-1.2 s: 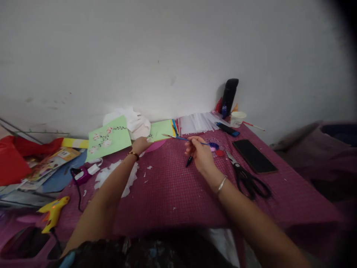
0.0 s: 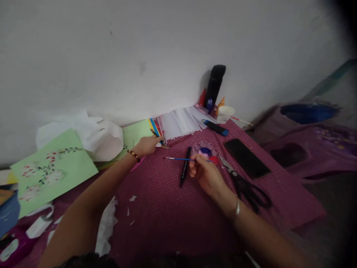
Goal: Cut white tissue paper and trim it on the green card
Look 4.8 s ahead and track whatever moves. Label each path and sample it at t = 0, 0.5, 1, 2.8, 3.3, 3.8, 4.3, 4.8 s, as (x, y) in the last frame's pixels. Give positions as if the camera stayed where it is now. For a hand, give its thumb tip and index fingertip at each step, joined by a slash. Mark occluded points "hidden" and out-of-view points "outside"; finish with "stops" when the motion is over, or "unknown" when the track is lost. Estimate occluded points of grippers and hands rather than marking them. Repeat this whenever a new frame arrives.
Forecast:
blue paintbrush: (183, 159) (189, 157) (195, 153) (189, 158) (190, 161) (196, 155) (195, 157) (190, 159)
small crumpled white tissue: hidden (166, 141) (166, 126) (152, 135) (146, 150) (142, 150) (136, 154) (135, 160)
tan wooden pencil: (163, 147) (168, 136) (172, 126) stops
thin black pen: (156, 135) (163, 127) (170, 120) stops
left hand: (155, 144)/(162, 139) (165, 141)/(166, 140) (166, 125)/(169, 120) (153, 137)/(154, 136) (157, 138)/(150, 135) (156, 136)/(154, 133) (146, 139)/(147, 138) (148, 147)/(146, 142)
right hand: (196, 157)/(193, 159) (197, 153)/(195, 155) (208, 151)/(204, 153) (202, 155)/(199, 158) (201, 157)/(198, 159) (207, 153)/(204, 155) (206, 153)/(203, 157) (203, 156)/(201, 157)

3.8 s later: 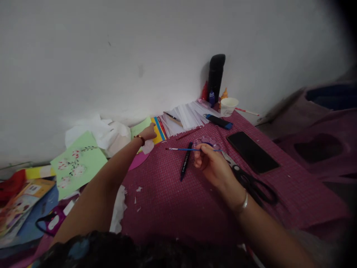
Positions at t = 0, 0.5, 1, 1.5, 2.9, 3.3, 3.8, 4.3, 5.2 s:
blue paintbrush: (189, 150) (188, 152) (184, 153) (184, 154) hidden hidden hidden hidden (175, 153)
small crumpled white tissue: (147, 147) (142, 151) (142, 157) (136, 158) hidden (132, 166) (126, 153) hidden hidden
plain green card: (140, 128) (140, 127) (143, 131) (144, 131) (129, 134) (131, 134) (133, 134) (135, 140) hidden
left hand: (160, 133)/(157, 131) (150, 137)/(152, 136) (152, 144)/(151, 140) (148, 145)/(146, 141) (135, 146)/(138, 146) (137, 144)/(133, 147) (123, 131)/(124, 137) (154, 151)/(154, 155) unknown
right hand: (200, 147)/(198, 149) (199, 147)/(196, 150) (196, 150)/(195, 152) (195, 150)/(193, 152) (135, 129)/(138, 132) (134, 131)/(135, 133) (149, 123)/(152, 120) (152, 119)/(154, 122) (186, 167)/(183, 169)

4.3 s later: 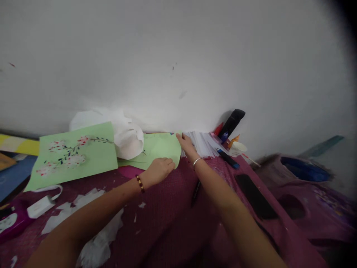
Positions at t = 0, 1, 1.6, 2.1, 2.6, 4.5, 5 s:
blue paintbrush: hidden (191, 174) (225, 153) (236, 160) (244, 162) (219, 135) (212, 153)
small crumpled white tissue: hidden hidden (138, 207) (149, 225) (192, 224) (158, 193) (166, 204)
plain green card: (159, 149) hidden (164, 153) (173, 189) stops
black marker: (196, 192) (196, 186) (215, 152) (221, 159) (225, 160) (205, 139) (207, 144)
right hand: (177, 135)/(176, 138) (199, 193)/(194, 193) (218, 154)/(215, 148) (225, 156)/(223, 156) (241, 156)/(234, 155) (205, 143)/(208, 139) (203, 162)/(203, 161)

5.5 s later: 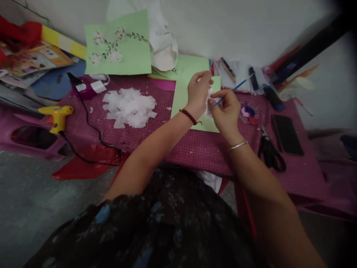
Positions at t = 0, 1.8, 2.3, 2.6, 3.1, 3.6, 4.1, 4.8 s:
blue paintbrush: (231, 91) (226, 81) (223, 73) (222, 69) (220, 65) (246, 45) (238, 97) (227, 108)
small crumpled white tissue: (210, 104) hidden hidden hidden (177, 103) (172, 99) stops
yellow glue gun: (57, 116) hidden hidden hidden (182, 96) (179, 90) (180, 93) (179, 93)
translucent glue stick: hidden hidden hidden hidden hidden (232, 66) (215, 99) (210, 102)
right hand: (211, 100)/(211, 98) (219, 107)/(214, 92) unknown

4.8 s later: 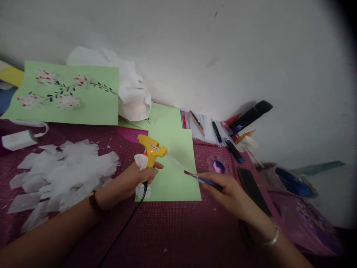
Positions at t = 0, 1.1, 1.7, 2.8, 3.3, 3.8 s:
blue paintbrush: (204, 180) (207, 167) (194, 176) (191, 166) (193, 167) (201, 165)
small crumpled white tissue: (141, 162) (137, 164) (141, 164) (145, 158) (148, 167) hidden
yellow glue gun: (151, 150) (147, 146) (150, 145) (159, 148) (157, 150) hidden
translucent glue stick: (185, 169) (195, 181) (182, 171) (180, 183) (181, 185) (189, 184)
left hand: (157, 172)/(161, 168) (150, 171)/(153, 171) (153, 174)/(149, 175) (160, 169)/(151, 170) (154, 172)/(145, 175) unknown
right hand: (203, 184)/(193, 177) (200, 186)/(191, 185) (192, 186)/(184, 182) (190, 183)/(186, 183) (190, 184)/(186, 186) (203, 176)/(191, 181)

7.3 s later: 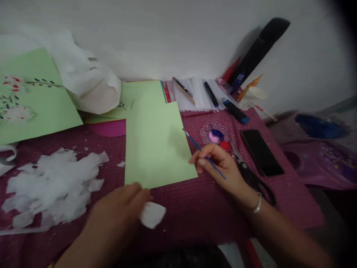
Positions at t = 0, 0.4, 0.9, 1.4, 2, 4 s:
blue paintbrush: (204, 153) (231, 142) (255, 141) (279, 134) (279, 119) (233, 122)
small crumpled white tissue: hidden (175, 189) (158, 162) (195, 242) (148, 178) hidden
plain green card: (157, 146) (158, 143) (163, 126) (171, 175) (168, 193) (168, 193)
right hand: (199, 160)/(202, 159) (231, 142)/(222, 146) (251, 138)/(239, 142) (272, 133)/(273, 133) (267, 119)/(263, 118) (233, 125)/(235, 119)

